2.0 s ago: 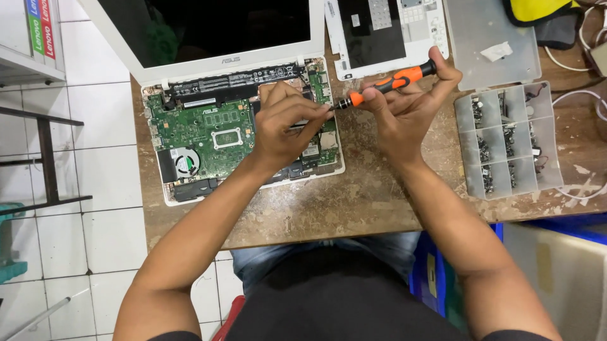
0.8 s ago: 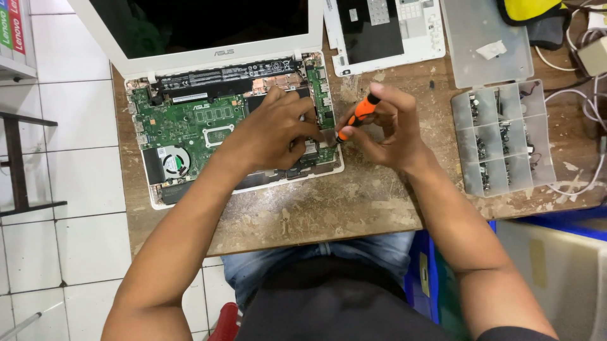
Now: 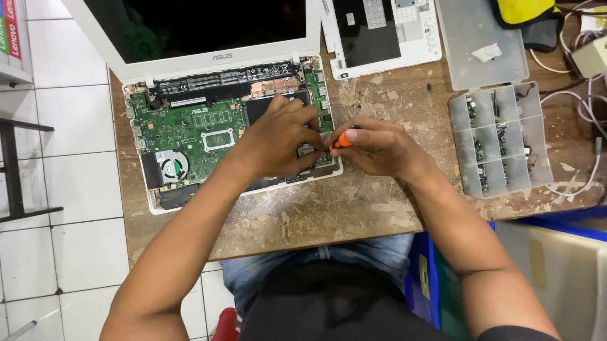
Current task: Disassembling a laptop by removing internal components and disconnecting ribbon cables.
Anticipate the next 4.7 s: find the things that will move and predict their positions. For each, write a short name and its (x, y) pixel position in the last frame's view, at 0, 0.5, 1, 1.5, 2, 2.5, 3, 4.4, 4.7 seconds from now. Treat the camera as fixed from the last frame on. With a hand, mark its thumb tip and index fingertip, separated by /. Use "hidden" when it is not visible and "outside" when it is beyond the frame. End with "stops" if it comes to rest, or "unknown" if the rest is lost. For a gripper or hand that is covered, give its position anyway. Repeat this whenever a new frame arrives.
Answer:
left hand: (317, 156)/(313, 154) (323, 155)/(314, 150) (323, 157)/(317, 151) (316, 156)/(316, 151) (322, 151)/(323, 151) (320, 148)/(321, 146) stops
right hand: (331, 152)/(334, 134) (332, 154)/(338, 139) (331, 152)/(341, 138) (337, 152)/(345, 132) (344, 153)/(362, 136) (340, 154)/(350, 135) (336, 156)/(345, 137) (334, 154)/(345, 131) (332, 156)/(341, 136)

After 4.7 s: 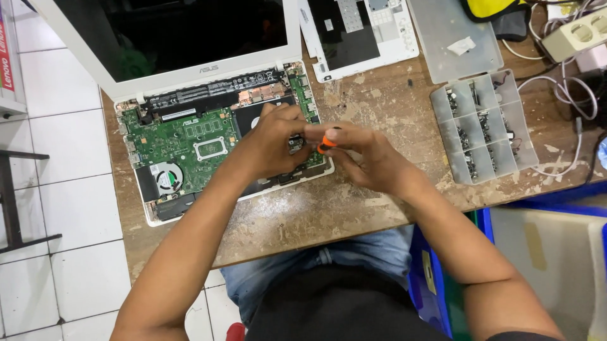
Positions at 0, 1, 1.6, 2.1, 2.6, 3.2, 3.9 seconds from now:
orange and black screwdriver: (326, 143) (324, 146) (329, 144) (412, 104) (409, 77) (394, 66) (359, 73)
left hand: (310, 152)/(310, 146) (312, 153)/(312, 148) (308, 154)/(312, 146) (315, 153)/(317, 144) (329, 155)/(322, 142) (323, 131)/(320, 110) (310, 117)/(306, 109)
right hand: (322, 156)/(328, 135) (322, 158)/(326, 138) (322, 158)/(329, 135) (397, 109)/(460, 81) (395, 88)/(440, 55) (378, 76)/(430, 43) (347, 82)/(390, 45)

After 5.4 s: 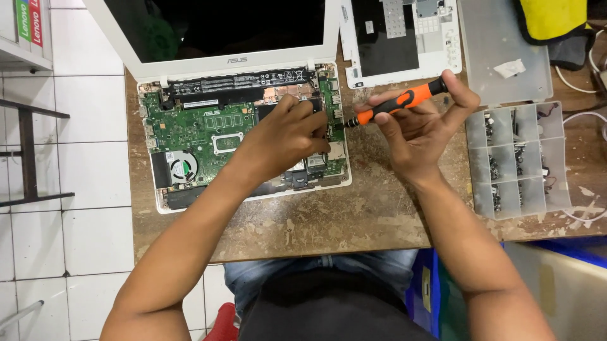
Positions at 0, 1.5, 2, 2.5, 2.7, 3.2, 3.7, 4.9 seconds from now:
orange and black screwdriver: (396, 103) (334, 144) (334, 140) (339, 132) (338, 137) (337, 142) (334, 137) (337, 136)
left hand: (308, 146)/(319, 150) (308, 129)/(315, 131) (319, 134)/(319, 128) (350, 142)/(345, 119) (343, 143)/(350, 84) (362, 165)/(355, 80) (351, 141)/(343, 88) (310, 105)/(327, 84)
right hand: (381, 109)/(438, 80) (333, 153)/(339, 139) (330, 155)/(336, 135) (329, 151)/(329, 122) (326, 152)/(337, 130) (320, 156)/(340, 136) (328, 146)/(333, 125) (325, 147)/(333, 120)

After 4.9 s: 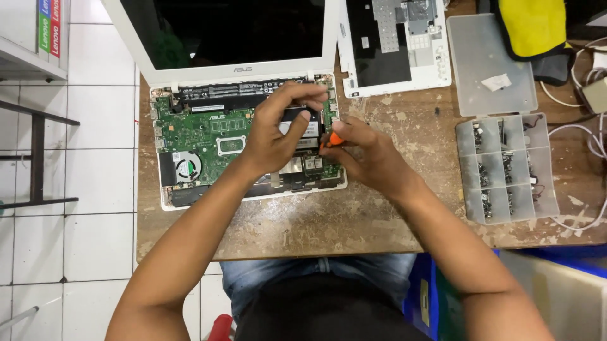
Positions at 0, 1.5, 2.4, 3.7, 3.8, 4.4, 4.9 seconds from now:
orange and black screwdriver: (334, 139) (395, 98) (403, 97) (343, 112) (341, 117) (347, 106) (344, 112)
left hand: (309, 109)/(325, 90) (349, 148)/(349, 126) (349, 150)/(337, 103) (326, 135)/(325, 119) (326, 135)/(326, 116) (299, 125)/(320, 98) (301, 125)/(320, 108)
right hand: (323, 150)/(330, 123) (382, 106)/(421, 63) (383, 104)/(445, 69) (336, 125)/(348, 94) (335, 127)/(348, 103) (342, 120)/(354, 85) (339, 126)/(348, 99)

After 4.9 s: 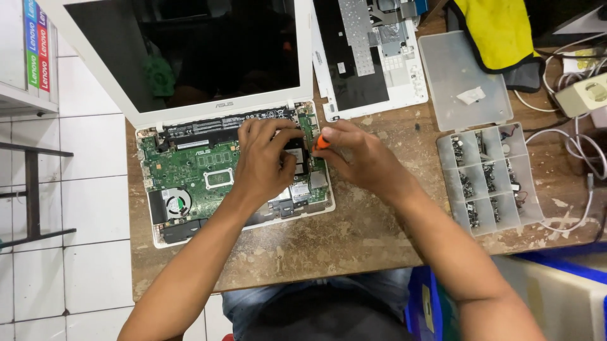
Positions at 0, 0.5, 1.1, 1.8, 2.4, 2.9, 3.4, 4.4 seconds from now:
orange and black screwdriver: (322, 142) (323, 137) (336, 130) (325, 139) (326, 144) (323, 141) (319, 147) (364, 115)
left hand: (284, 154)/(301, 138) (303, 161)/(309, 144) (292, 156)/(305, 120) (296, 155)/(308, 140) (293, 155)/(307, 141) (291, 153)/(306, 141) (295, 153)/(306, 141) (322, 157)/(316, 146)
right hand: (320, 154)/(324, 132) (310, 152)/(323, 120) (318, 141)/(341, 111) (317, 152)/(329, 129) (321, 154)/(333, 133) (309, 157)/(317, 127) (313, 155)/(318, 135) (356, 122)/(394, 82)

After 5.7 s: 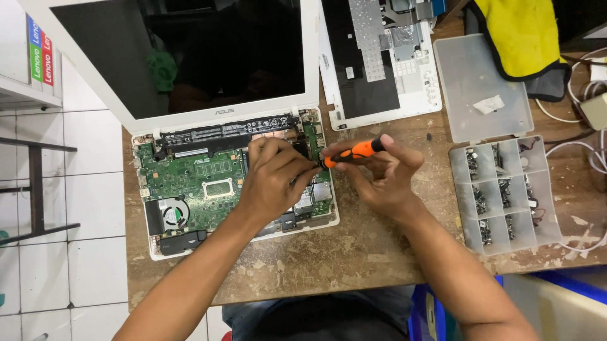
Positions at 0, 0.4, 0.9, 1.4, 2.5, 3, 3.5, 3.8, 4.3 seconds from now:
orange and black screwdriver: (352, 153) (347, 154) (373, 128) (356, 117) (336, 124) (326, 129) (333, 125) stops
left hand: (319, 166)/(313, 168) (314, 163)/(309, 166) (329, 175)/(312, 151) (322, 169)/(317, 146) (319, 166)/(315, 149) (300, 153)/(300, 153) (290, 155)/(293, 157) stops
right hand: (340, 167)/(366, 125) (335, 164)/(377, 135) (358, 140)/(419, 109) (345, 127)/(392, 93) (325, 133)/(343, 106) (317, 139)/(328, 117) (321, 133)/(339, 110) (326, 137)/(336, 114) (321, 135)/(338, 115)

